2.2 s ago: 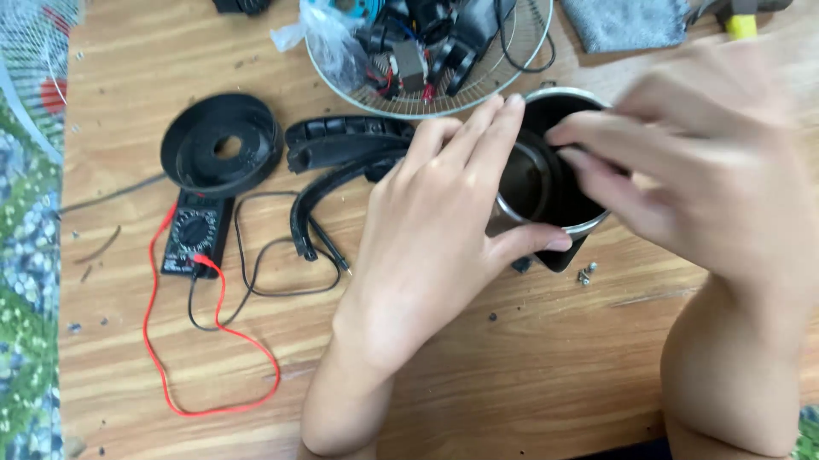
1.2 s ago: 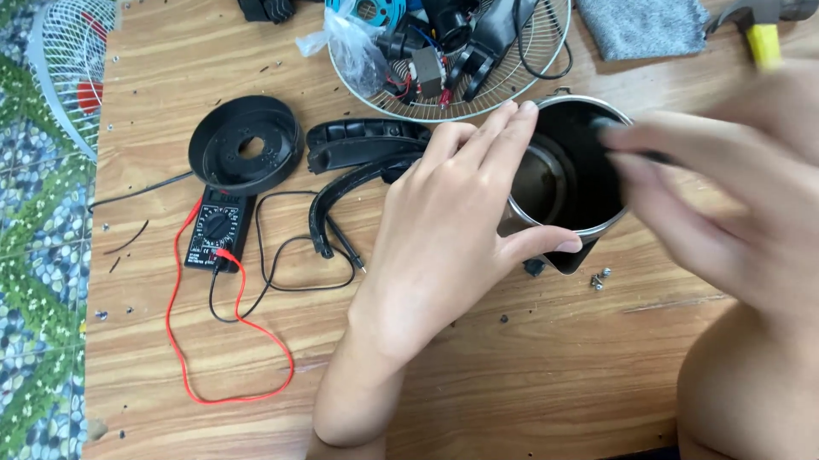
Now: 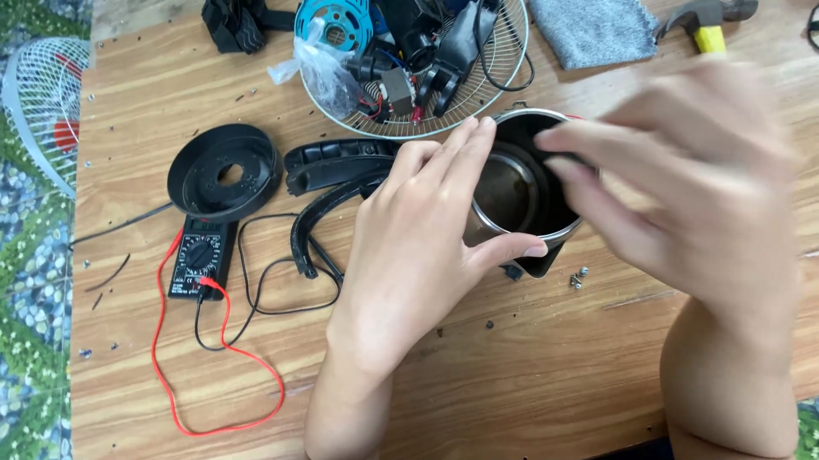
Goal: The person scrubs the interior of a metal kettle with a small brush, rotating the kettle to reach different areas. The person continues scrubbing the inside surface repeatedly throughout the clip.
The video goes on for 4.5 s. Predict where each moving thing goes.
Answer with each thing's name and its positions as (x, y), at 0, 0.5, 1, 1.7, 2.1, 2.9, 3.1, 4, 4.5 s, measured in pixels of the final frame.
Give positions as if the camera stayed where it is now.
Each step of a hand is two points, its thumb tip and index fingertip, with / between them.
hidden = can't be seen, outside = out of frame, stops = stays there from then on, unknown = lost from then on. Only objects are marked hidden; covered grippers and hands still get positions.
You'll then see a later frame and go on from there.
small black brush: (563, 156) (537, 157) (526, 160) (542, 142) (530, 156) (542, 148) (562, 137) (537, 150) (533, 150)
right hand: (553, 149)/(547, 138) (537, 146)/(527, 141) (520, 155)/(518, 142) (560, 146)/(554, 151) (526, 145)/(517, 140) (536, 142)/(531, 131) (563, 140)/(560, 114) (534, 136)/(528, 134) (529, 143)/(518, 139)

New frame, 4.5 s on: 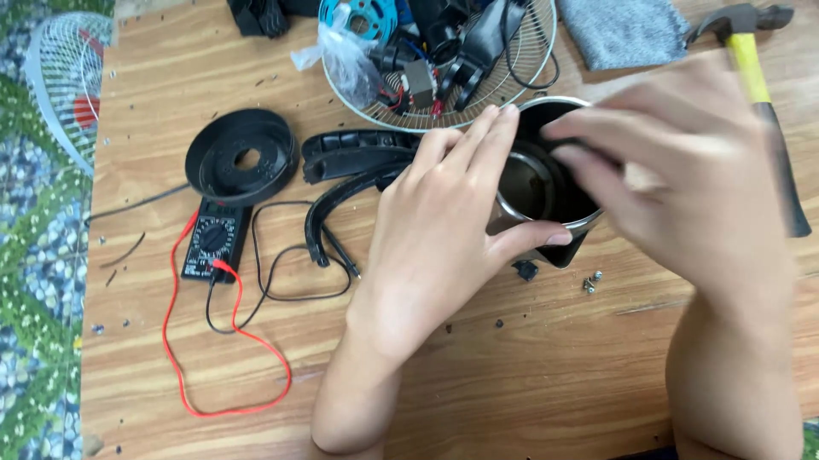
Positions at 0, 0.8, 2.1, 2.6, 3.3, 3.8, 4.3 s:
small black brush: (566, 144) (585, 126) (601, 127) (602, 127) (571, 141) (589, 135) (603, 119)
metal kettle body: (544, 175) (546, 174) (549, 176) (550, 179) (553, 178) (555, 180) (560, 181)
right hand: (562, 137)/(551, 133) (579, 112)/(574, 110) (595, 126)/(599, 108) (597, 119)/(601, 106) (560, 142)/(560, 123) (593, 132)/(585, 120) (616, 119)/(623, 88)

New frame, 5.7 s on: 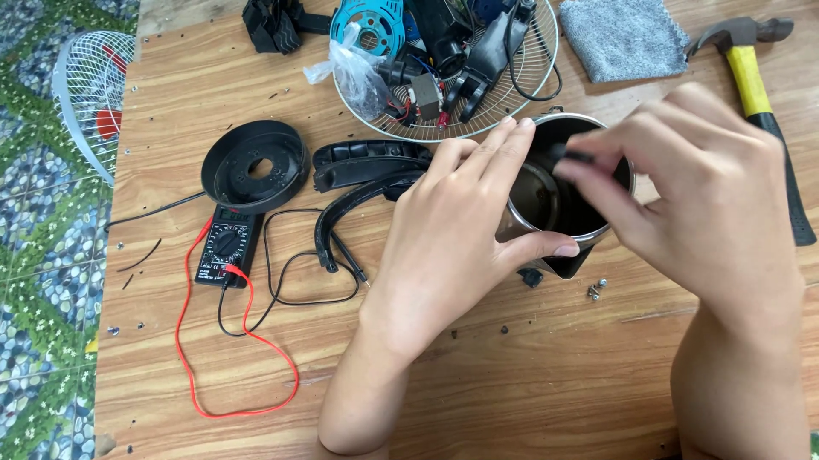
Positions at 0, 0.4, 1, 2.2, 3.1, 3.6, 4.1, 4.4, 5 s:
small black brush: (561, 157) (564, 157) (555, 180) (563, 165) (550, 165) (550, 166) (552, 166) (553, 161) (571, 143)
left hand: (577, 251)/(523, 121) (577, 251)/(524, 121) (579, 253)/(527, 121) (582, 251)/(536, 120) stops
right hand: (554, 155)/(580, 150) (555, 167)/(606, 176) (560, 171)/(616, 182) (569, 146)/(626, 163) (550, 153)/(608, 172) (550, 156)/(609, 171) (551, 160)/(608, 172) (557, 152)/(613, 168) (561, 138)/(617, 163)

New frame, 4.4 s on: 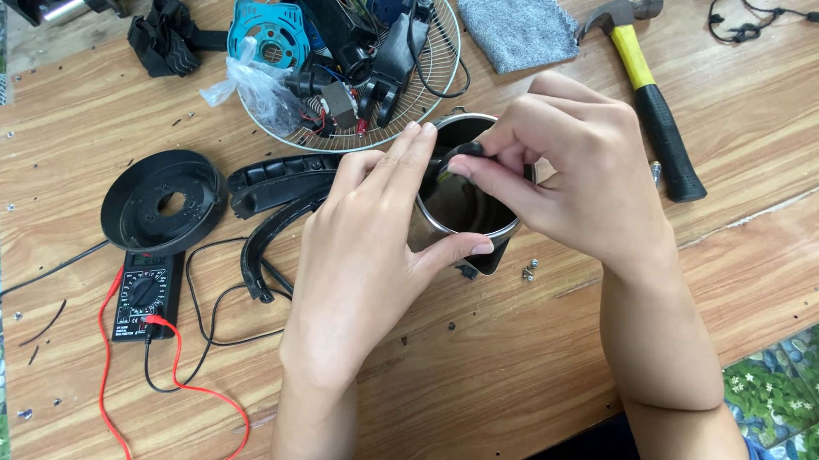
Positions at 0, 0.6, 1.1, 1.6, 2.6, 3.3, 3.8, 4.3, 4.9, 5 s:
small black brush: (448, 164) (462, 144) (465, 138) (451, 154) (463, 135) (467, 154) (464, 153) (447, 155) (453, 150) (472, 154)
right hand: (450, 155)/(503, 163) (451, 140)/(506, 158) (457, 132)/(509, 149) (449, 144)/(503, 156) (476, 122)/(493, 80) (476, 163)/(478, 165) (456, 143)/(460, 140) (456, 167)/(454, 144) (462, 148)/(445, 138) (470, 140)/(461, 135)

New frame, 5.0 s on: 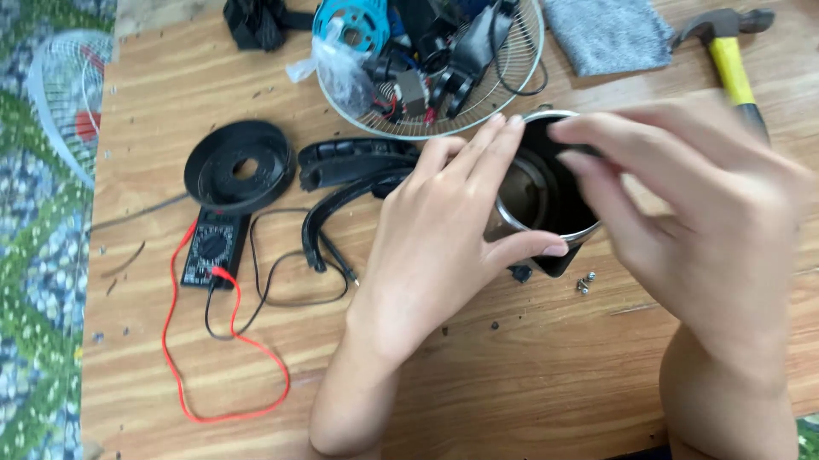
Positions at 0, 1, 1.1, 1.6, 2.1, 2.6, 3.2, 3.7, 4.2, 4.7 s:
small black brush: (569, 148) (551, 141) (575, 151) (543, 147) (548, 143) (538, 142) (555, 134) (542, 141) (542, 145) (539, 153)
left hand: (565, 250)/(513, 117) (566, 254)/(517, 117) (565, 252)/(515, 118) (563, 253)/(515, 120) (561, 253)/(515, 120) (561, 250)/(513, 118) (566, 256)/(499, 95) (568, 253)/(502, 102) (569, 252)/(506, 106) (569, 254)/(506, 109)
right hand: (570, 134)/(561, 128) (557, 127)/(548, 123) (586, 136)/(572, 131) (549, 138)/(542, 131) (550, 133)/(540, 125) (538, 133)/(530, 124) (552, 117)/(546, 119) (542, 127)/(536, 125) (549, 124)/(538, 131) (552, 129)/(535, 143)

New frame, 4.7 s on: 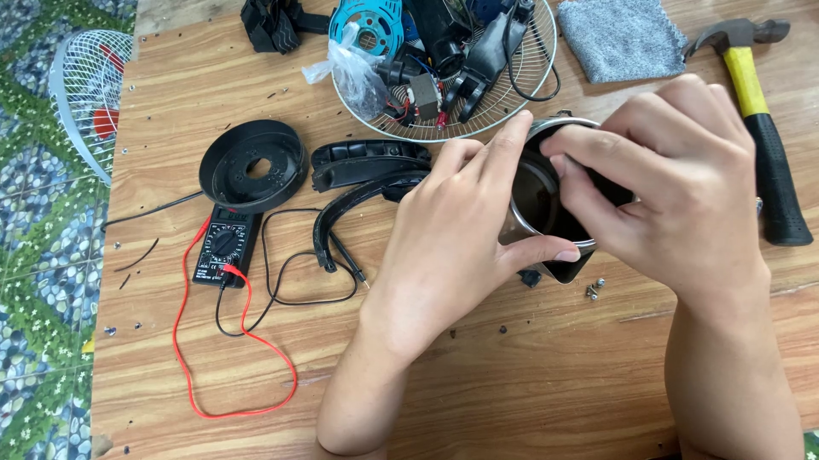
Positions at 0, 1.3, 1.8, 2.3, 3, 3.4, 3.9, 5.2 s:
small black brush: (554, 157) (574, 153) (580, 153) (570, 142) (578, 144) (568, 144) (576, 140) (571, 161)
metal kettle body: (563, 192) (567, 191) (566, 190) (565, 191) (567, 191) (567, 190) (569, 190) (581, 175)
left hand: (582, 258)/(521, 114) (582, 257)/(526, 116) (584, 257)/(525, 116) (584, 256)/(524, 118) (583, 258)/(526, 118) (580, 258)/(528, 119) (586, 259)/(529, 119) (596, 243)/(547, 109)
right hand: (567, 134)/(550, 147) (569, 131)/(558, 141) (573, 132)/(566, 145) (567, 127)/(562, 127) (564, 140)/(570, 131) (562, 136)/(557, 126) (569, 124)/(564, 118) (566, 161)/(568, 143)

